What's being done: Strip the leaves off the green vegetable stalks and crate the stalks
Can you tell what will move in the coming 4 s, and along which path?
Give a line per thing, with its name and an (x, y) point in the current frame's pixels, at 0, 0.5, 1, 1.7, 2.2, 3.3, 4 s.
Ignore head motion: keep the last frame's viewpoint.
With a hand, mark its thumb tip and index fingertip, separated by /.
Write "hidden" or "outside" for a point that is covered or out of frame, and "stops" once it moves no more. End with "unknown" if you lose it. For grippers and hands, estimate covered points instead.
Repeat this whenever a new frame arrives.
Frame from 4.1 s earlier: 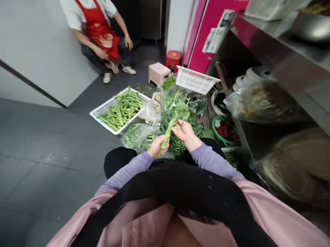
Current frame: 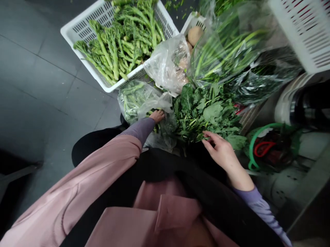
green vegetable stalk: hidden hidden (162, 130) (196, 135) (195, 151) (201, 134) (191, 134)
left hand: (163, 117)/(164, 117) (155, 133)/(155, 134) (148, 128)/(146, 125) (191, 169)/(182, 159) (184, 180)/(183, 162) (193, 169)/(187, 156) (188, 157)/(187, 147)
right hand: (203, 140)/(202, 132) (201, 143)/(200, 134) (191, 149)/(192, 150) (190, 151)/(187, 139) (222, 149)/(210, 139) (209, 142)/(203, 140) (194, 146)/(194, 150)

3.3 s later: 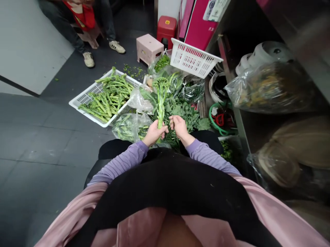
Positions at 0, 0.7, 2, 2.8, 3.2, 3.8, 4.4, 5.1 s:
green vegetable stalk: (161, 108) (160, 114) (163, 115) (154, 115) (153, 113) (153, 113) (154, 109) (146, 117)
left hand: (168, 128)/(164, 126) (165, 127)/(164, 124) (162, 131)/(160, 134) (153, 127)/(152, 133) (154, 129)/(153, 134) (153, 130)/(151, 135) (152, 129)/(149, 128) (157, 128)/(153, 130)
right hand: (172, 116)/(170, 118) (167, 121)/(169, 126) unknown

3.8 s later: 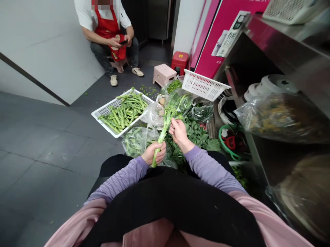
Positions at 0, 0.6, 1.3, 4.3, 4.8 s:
green vegetable stalk: (166, 129) (166, 125) (158, 132) hidden hidden
left hand: (164, 145)/(161, 150) (161, 144)/(159, 142) (167, 144)/(164, 145) unknown

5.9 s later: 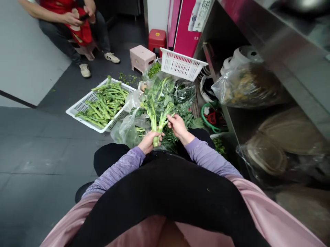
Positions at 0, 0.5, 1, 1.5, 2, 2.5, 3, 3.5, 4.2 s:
green stalk with floret head: (163, 122) (158, 113) (158, 116) (162, 115) (164, 118) (171, 125) (173, 128) (161, 115) (162, 118)
leafy green vegetable stalk: (153, 118) (145, 113) (149, 111) (147, 113) (155, 115) (157, 117) (159, 119) (135, 109) (141, 114)
left hand: (160, 134)/(161, 128) (156, 121)/(158, 123) (156, 125)/(159, 127) (156, 126)/(159, 126) (158, 127)/(162, 131) (161, 130)/(162, 136) (161, 132)/(161, 136) (153, 123)/(149, 123) (155, 126)/(153, 128)
right hand: (167, 115)/(170, 118) (160, 121)/(163, 120) (176, 104)/(174, 108) (165, 109)/(164, 111) (158, 115)/(159, 118) (160, 114)/(161, 114) (162, 122)/(166, 123) (165, 117)/(168, 115) unknown

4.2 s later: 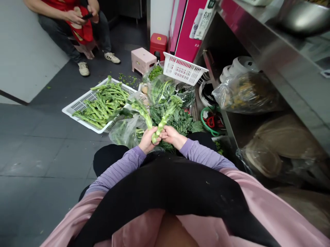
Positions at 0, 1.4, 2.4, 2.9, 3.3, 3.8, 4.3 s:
green stalk with floret head: (166, 120) (169, 123) (141, 110) hidden hidden hidden hidden
leafy green vegetable stalk: (145, 116) (148, 113) (119, 119) (113, 102) (150, 114) (155, 118) (134, 114)
left hand: (159, 128)/(156, 130) (160, 129)/(156, 130) (137, 120)/(137, 123) (126, 110)/(126, 111) (159, 132)/(155, 132) (161, 131)/(159, 134) (148, 121)/(149, 127)

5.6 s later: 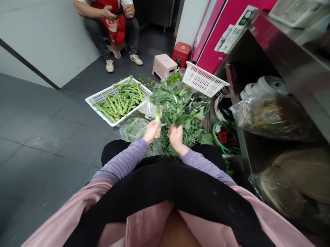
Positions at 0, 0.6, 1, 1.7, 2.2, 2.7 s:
leafy green vegetable stalk: (158, 115) (167, 120) (169, 117) (170, 123) (173, 124) (174, 123)
left hand: (164, 122)/(162, 126) (163, 127)/(166, 135) (165, 129)/(164, 135) (164, 131)/(166, 143) (165, 133)/(164, 145) (167, 137)/(164, 142)
right hand: (176, 121)/(176, 124) (170, 111)/(169, 113) (171, 126)/(172, 126) (172, 126)/(175, 124) (174, 119)/(180, 121) (188, 112)/(188, 116)

